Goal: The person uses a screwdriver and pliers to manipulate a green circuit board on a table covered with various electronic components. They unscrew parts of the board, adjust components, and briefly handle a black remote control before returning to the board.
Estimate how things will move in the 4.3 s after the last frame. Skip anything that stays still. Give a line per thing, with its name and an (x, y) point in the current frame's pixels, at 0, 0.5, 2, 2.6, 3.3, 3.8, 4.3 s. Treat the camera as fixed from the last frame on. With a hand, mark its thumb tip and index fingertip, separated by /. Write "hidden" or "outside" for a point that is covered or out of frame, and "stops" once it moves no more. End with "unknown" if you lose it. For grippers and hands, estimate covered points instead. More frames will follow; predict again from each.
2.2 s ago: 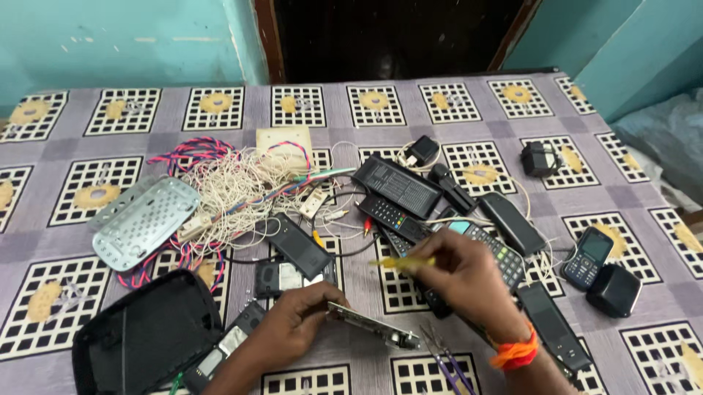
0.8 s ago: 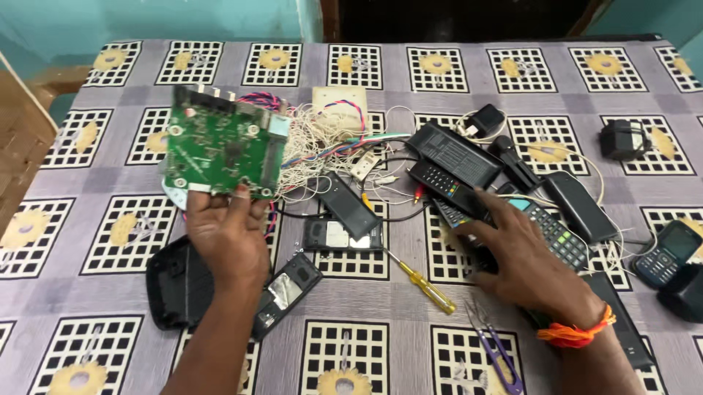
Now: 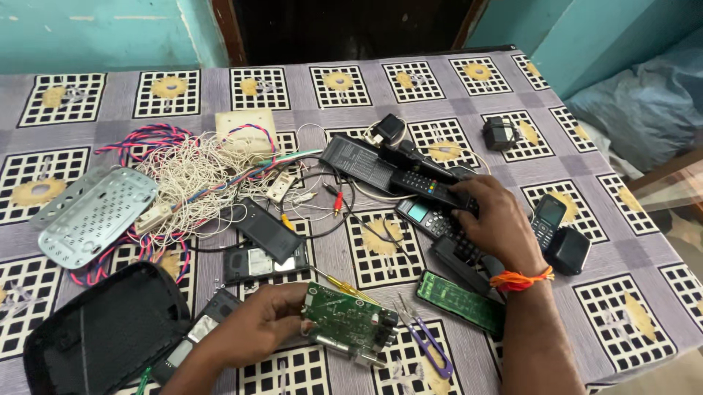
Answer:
green circuit board with ports: (347, 321) (321, 293) (343, 303) (335, 304) (293, 373) (293, 381) (293, 381)
black remote with rounded end: (431, 190) (418, 167) (362, 255) (376, 247) stops
black remote with many grey buttons: (412, 208) (439, 197) (336, 222) (338, 215) stops
opened black remote with exposed green board: (460, 303) (460, 303) (460, 303) (460, 303) (452, 288) (414, 283) (414, 306)
dark grey remote shell: (475, 195) (475, 195) (475, 195) (487, 177) (466, 188) stops
left hand: (307, 328)/(330, 316) (282, 302)/(302, 284) (308, 294)/(326, 284) (296, 311)/(313, 288) (258, 392)/(266, 351) (89, 383)/(94, 372) outside
right hand: (457, 215)/(456, 187) (372, 256)/(365, 240) (379, 230)/(385, 215) (507, 186)/(518, 172) (470, 309)/(461, 268) (420, 293)/(425, 261) (425, 304)/(430, 284)

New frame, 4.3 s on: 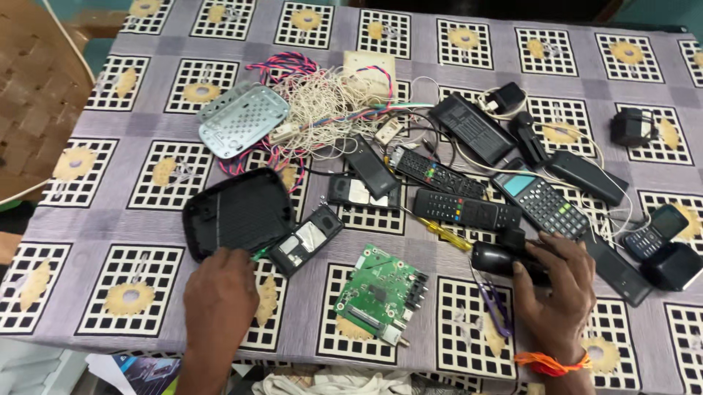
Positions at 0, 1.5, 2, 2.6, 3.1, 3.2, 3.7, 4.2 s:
green circuit board with ports: (381, 294) (383, 290) (398, 271) (431, 210) (427, 198) (425, 195) stops
green screwdriver: (259, 253) (435, 268) (470, 255) (493, 202) (471, 171) (454, 181) (432, 189) (435, 191)
opened black remote with exposed green board: (510, 261) (566, 272) stops
left hand: (250, 265)/(245, 265) (358, 320)/(339, 296) (361, 301)/(354, 275) (410, 210)/(418, 202) (409, 198)/(408, 201) (407, 194)/(413, 194) (406, 193)/(419, 175) (407, 199)/(417, 176)
right hand: (517, 265)/(530, 246) (414, 286)/(428, 269) (433, 274)/(436, 259) (461, 209)/(465, 195) (487, 147)/(465, 152) (460, 161)/(451, 148) (442, 178)/(458, 158) (444, 181)/(455, 162)

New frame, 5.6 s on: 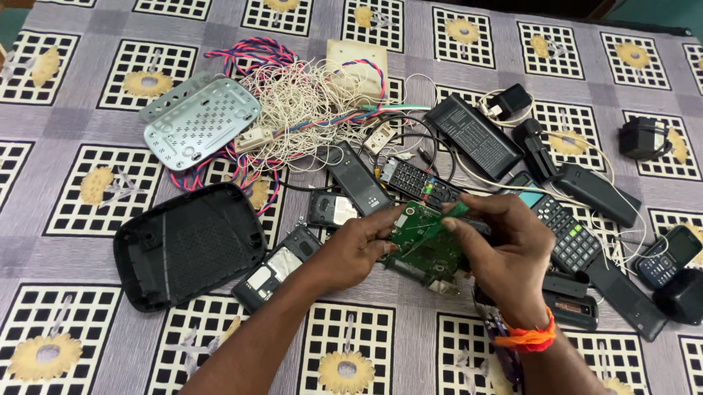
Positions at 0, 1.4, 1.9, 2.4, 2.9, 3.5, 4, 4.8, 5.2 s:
green screwdriver: (433, 230) (427, 232) (425, 231) (424, 231) (425, 232) (429, 232) (429, 231) (428, 233) (462, 231)
right hand: (451, 221)/(463, 202) (444, 220)/(451, 206) (442, 220)/(448, 206) (442, 221)/(449, 209) (442, 221)/(449, 209) (450, 220)/(456, 209) (449, 221)/(455, 210) (446, 221)/(454, 214) (481, 216)/(485, 204)

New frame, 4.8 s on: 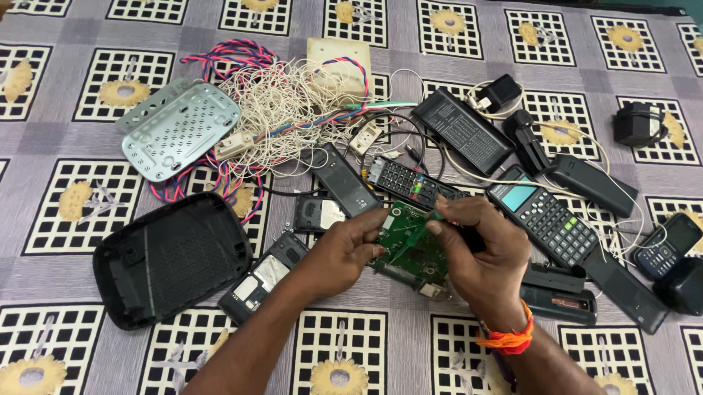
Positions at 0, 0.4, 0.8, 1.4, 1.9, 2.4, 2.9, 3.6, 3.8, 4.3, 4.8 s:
green screwdriver: (416, 234) (451, 230) (434, 233) (430, 235) (429, 236) (429, 233) (431, 237) stops
right hand: (434, 221)/(443, 214) (470, 215)/(474, 201) (453, 221)/(457, 207) (447, 222)/(452, 210) (446, 222)/(452, 215) (448, 223)/(454, 212) (449, 225)/(453, 214) (448, 224)/(452, 214) (446, 224)/(452, 213) (446, 225)/(451, 214) (444, 227)/(451, 224)

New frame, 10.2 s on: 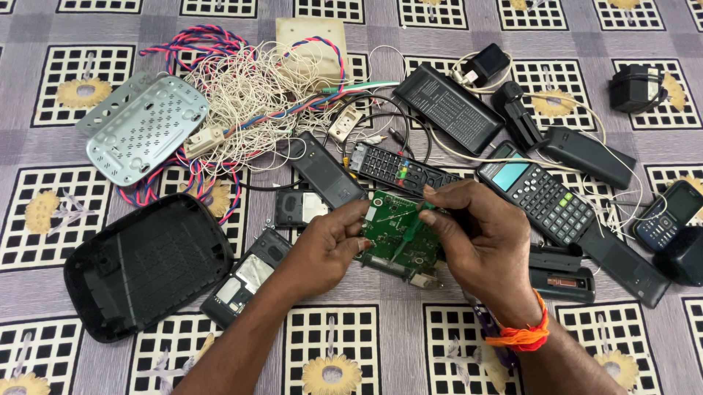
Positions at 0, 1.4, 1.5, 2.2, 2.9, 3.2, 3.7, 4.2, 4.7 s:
green circuit board with ports: (400, 236) (400, 234) (401, 234) (400, 235) (400, 235) (400, 235) (400, 235) (394, 218) (363, 173)
green screwdriver: (412, 229) (417, 229) (416, 230) (414, 230) (413, 231) (411, 232) (404, 229) (413, 216) (422, 203)
left hand: (363, 245)/(386, 208) (362, 238)/(376, 198) (361, 242)/(381, 202) (362, 242)/(385, 205) (361, 243)/(388, 213) (361, 243)/(383, 206) (360, 243)/(389, 214) (361, 231)/(376, 202) (339, 210)/(343, 199)
right hand: (426, 215)/(431, 206) (432, 212)/(439, 206) (431, 214)/(434, 205) (428, 214)/(434, 206) (426, 215)/(433, 210) (425, 217)/(432, 210) (420, 218)/(427, 202) (405, 250)/(411, 230) (401, 211)/(397, 198)

